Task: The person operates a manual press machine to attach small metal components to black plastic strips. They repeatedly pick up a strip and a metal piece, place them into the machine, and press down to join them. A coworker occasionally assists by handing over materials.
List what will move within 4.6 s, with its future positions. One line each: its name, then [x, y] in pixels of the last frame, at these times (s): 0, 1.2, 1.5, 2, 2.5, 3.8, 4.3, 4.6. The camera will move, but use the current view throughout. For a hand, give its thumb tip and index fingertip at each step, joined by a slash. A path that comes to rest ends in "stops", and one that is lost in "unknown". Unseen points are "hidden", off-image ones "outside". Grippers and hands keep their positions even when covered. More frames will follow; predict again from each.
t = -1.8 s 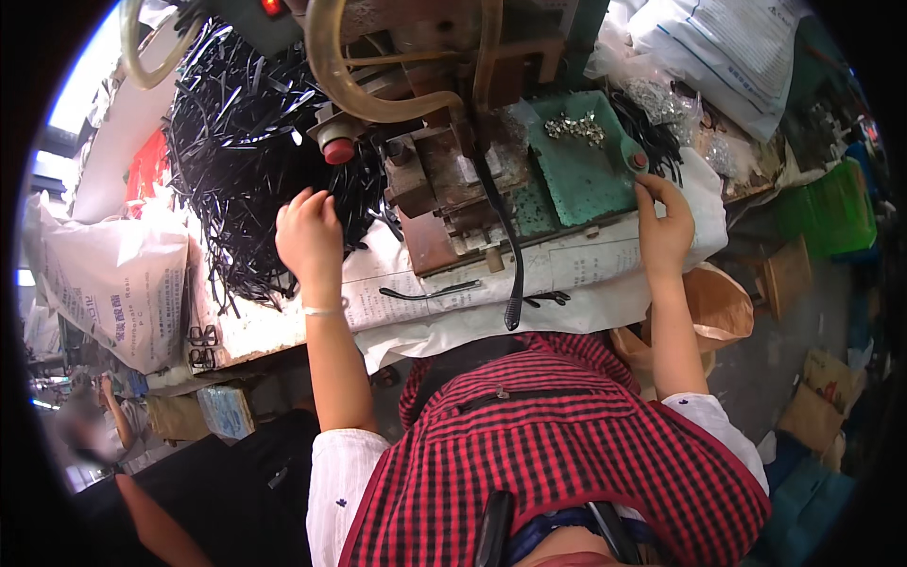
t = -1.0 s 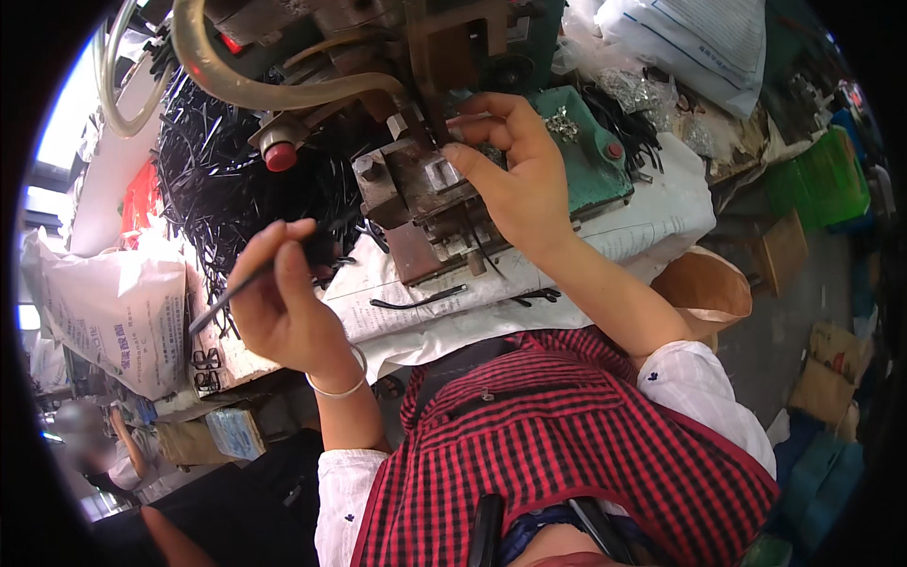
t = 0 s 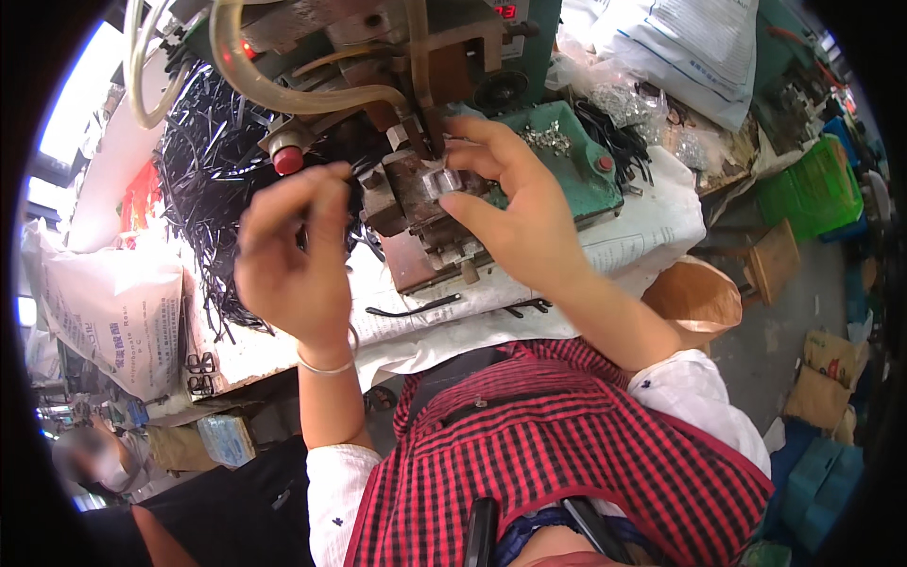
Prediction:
black plastic eyeglass temple strip: [300, 227] [472, 238] [472, 238] [472, 238] [472, 238] hidden hidden hidden
black plastic eyeglass temple strip: hidden hidden hidden hidden [320, 265] [525, 224] hidden hidden
black plastic eyeglass temple strip: [414, 310] [414, 310] [414, 310] [414, 310] [414, 310] [449, 311] hidden hidden
left hand: [339, 189]/[325, 179] [304, 278]/[288, 267] [224, 185]/[220, 170] [314, 239]/[314, 220] [301, 240]/[308, 238] [450, 342]/[434, 312] [353, 203]/[348, 200] [344, 200]/[343, 205]
right hand: [446, 188]/[452, 120] [563, 175]/[566, 170] [536, 155]/[536, 146] [596, 198]/[595, 186] [458, 163]/[468, 131] [565, 164]/[567, 158] [571, 142]/[569, 130] [575, 152]/[568, 138]

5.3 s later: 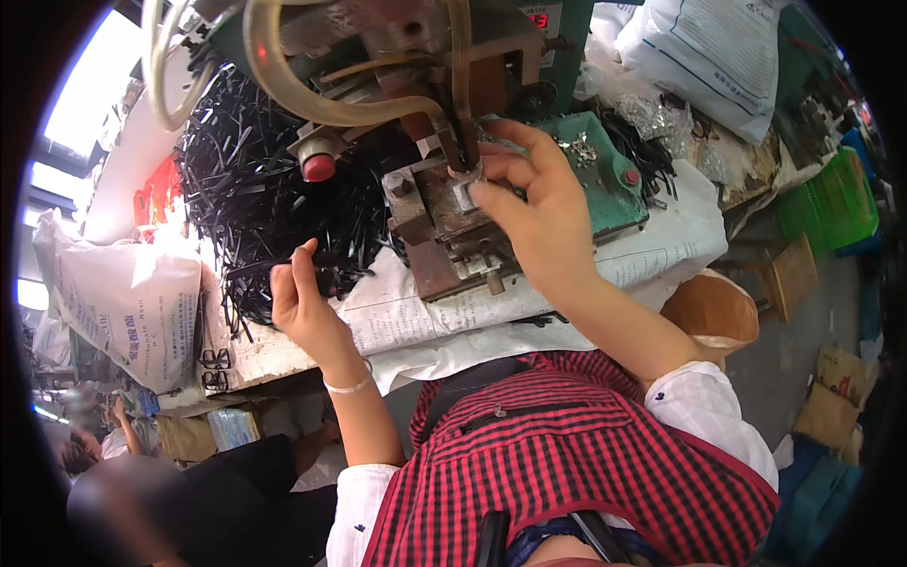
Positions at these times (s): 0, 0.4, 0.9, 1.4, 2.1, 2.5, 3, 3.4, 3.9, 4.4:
black plastic eyeglass temple strip: [309, 261] [509, 263] [513, 269] [507, 246] [507, 246] [507, 246] hidden hidden hidden hidden
black plastic eyeglass temple strip: hidden hidden hidden hidden hidden [320, 260] [501, 261] [505, 259] stops
left hand: [300, 253]/[310, 249] [503, 239]/[506, 232] [492, 246]/[508, 235] [265, 295]/[261, 294] [311, 242]/[301, 237] [331, 250]/[334, 245] [512, 254]/[508, 242] [509, 248]/[507, 242] [293, 279]/[287, 271] [330, 223]/[320, 218]
right hand: [472, 191]/[488, 131] [578, 197]/[572, 178] [593, 189]/[599, 182] [597, 169]/[593, 157] [585, 164]/[583, 148] [494, 172]/[504, 142] [508, 194]/[504, 122] [602, 194]/[601, 184] [615, 194]/[617, 188] [622, 208]/[624, 198]

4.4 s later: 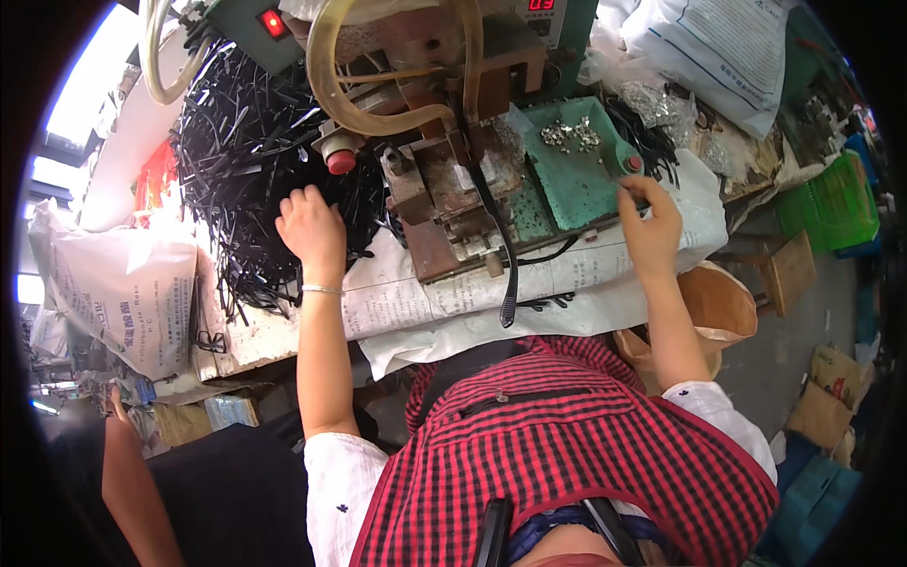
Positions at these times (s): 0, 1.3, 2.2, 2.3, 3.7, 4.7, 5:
black plastic eyeglass temple strip: hidden hidden hidden hidden [319, 233] [505, 241] [507, 236]
left hand: [326, 205]/[316, 200] [490, 286]/[497, 285] [445, 324]/[446, 312] [410, 320]/[408, 310] [338, 222]/[337, 210] [505, 238]/[510, 223] [374, 297]/[373, 286]
right hand: [623, 195]/[625, 185] [552, 146]/[535, 121] [596, 183]/[598, 178] [601, 184]/[602, 178] [487, 160]/[499, 126] [582, 189]/[585, 178] [596, 186]/[600, 179]

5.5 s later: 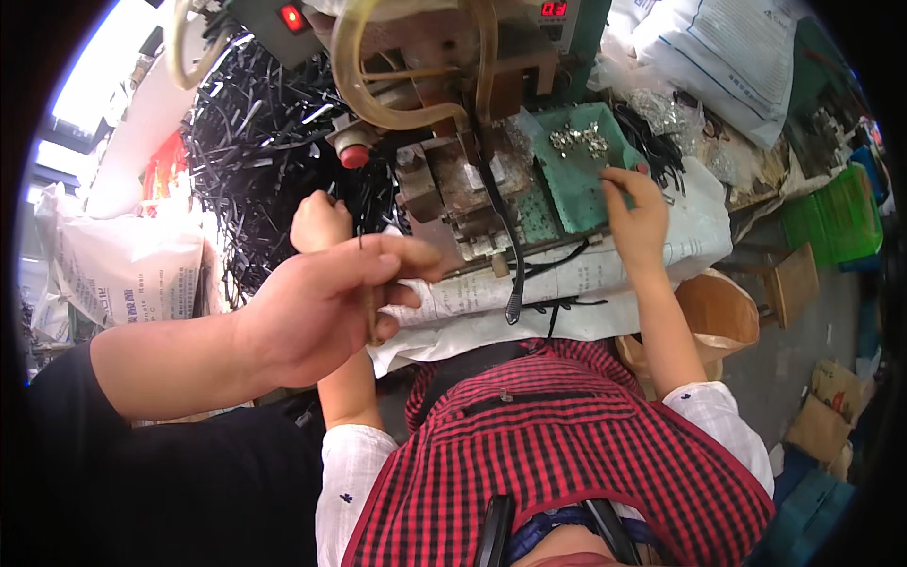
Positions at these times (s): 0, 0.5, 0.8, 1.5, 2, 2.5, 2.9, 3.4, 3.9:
black plastic eyeglass temple strip: hidden [328, 208] [298, 228] [504, 244] [473, 287] [486, 246] stops
left hand: [388, 215]/[412, 218] [460, 211]/[500, 200] [469, 206]/[510, 200] [493, 207]/[519, 227] [460, 227]/[474, 227] [324, 241]/[306, 248] [334, 228]/[323, 231] [311, 222]/[319, 212] [327, 276]/[328, 296]
right hand: [611, 188]/[609, 176] [537, 150]/[535, 135] [497, 162]/[514, 119] [578, 174]/[565, 159] [550, 194]/[555, 191] [575, 189]/[580, 180] [577, 165]/[579, 157] [504, 155]/[503, 143] [469, 175]/[487, 129]

